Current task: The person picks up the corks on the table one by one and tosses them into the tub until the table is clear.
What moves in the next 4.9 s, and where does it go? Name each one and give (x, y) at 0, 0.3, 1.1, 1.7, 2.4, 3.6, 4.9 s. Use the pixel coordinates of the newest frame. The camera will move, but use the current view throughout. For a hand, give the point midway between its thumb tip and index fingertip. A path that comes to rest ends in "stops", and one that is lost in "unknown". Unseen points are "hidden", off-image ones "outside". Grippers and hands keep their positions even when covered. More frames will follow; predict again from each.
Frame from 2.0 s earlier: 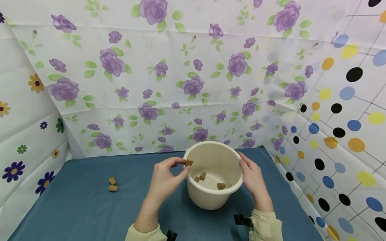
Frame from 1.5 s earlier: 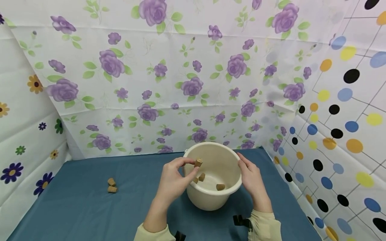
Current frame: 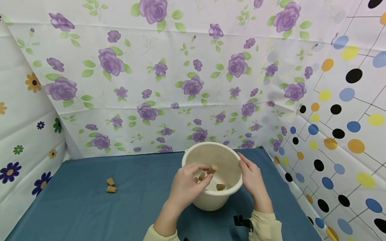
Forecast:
brown cork: (212, 169) (212, 170) (206, 187) stops
left hand: (208, 171) (209, 171) (208, 170) (207, 170) (205, 168) (169, 169) (117, 183)

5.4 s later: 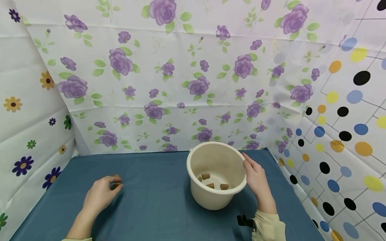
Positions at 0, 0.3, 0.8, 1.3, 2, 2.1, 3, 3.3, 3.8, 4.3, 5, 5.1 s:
brown cork: (117, 185) (117, 185) (117, 185) (112, 187) (107, 187) (107, 187) (110, 186) (112, 186) (113, 185) (114, 184) (116, 182) (117, 182)
left hand: (123, 183) (123, 182) (122, 183) (118, 185) (110, 185) (110, 185) (113, 184) (114, 184) (115, 183) (116, 181) (116, 179) (117, 178)

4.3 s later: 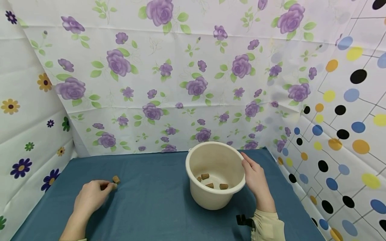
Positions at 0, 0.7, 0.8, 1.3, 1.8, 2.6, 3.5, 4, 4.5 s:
brown cork: (113, 185) (115, 183) (116, 183) (121, 180) (125, 178) (134, 177) (149, 171) (169, 164) (194, 162)
left hand: (115, 183) (115, 180) (116, 179) (121, 177) (127, 175) (135, 174) (149, 169) (167, 162) (192, 160)

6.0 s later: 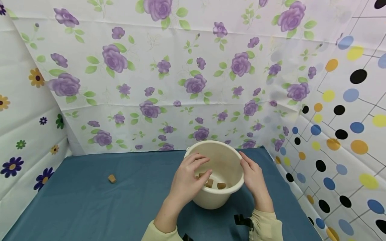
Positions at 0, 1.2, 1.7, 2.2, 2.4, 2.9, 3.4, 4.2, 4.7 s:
left hand: (209, 164) (206, 164) (206, 164) (202, 162) (201, 161) (183, 157) (153, 162) (120, 175) (112, 177)

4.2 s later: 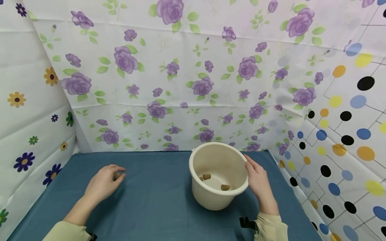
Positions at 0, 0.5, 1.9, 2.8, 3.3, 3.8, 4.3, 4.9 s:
brown cork: (117, 175) (117, 175) (120, 176) (119, 176) (119, 176) (119, 176) (120, 176) (129, 175)
left hand: (127, 173) (118, 175) (120, 176) (118, 176) (118, 177) (119, 177) (119, 177) (129, 176)

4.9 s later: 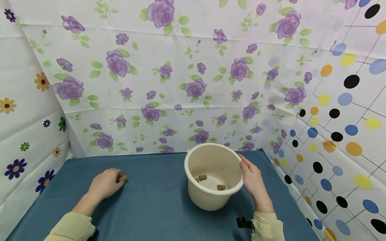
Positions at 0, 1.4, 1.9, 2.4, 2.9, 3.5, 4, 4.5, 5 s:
brown cork: (123, 178) (146, 171) (157, 166) (167, 163) (176, 161) (185, 161) (192, 161) (198, 162) (206, 163)
left hand: (124, 179) (146, 173) (158, 168) (168, 165) (176, 162) (185, 160) (192, 161) (198, 162) (206, 164)

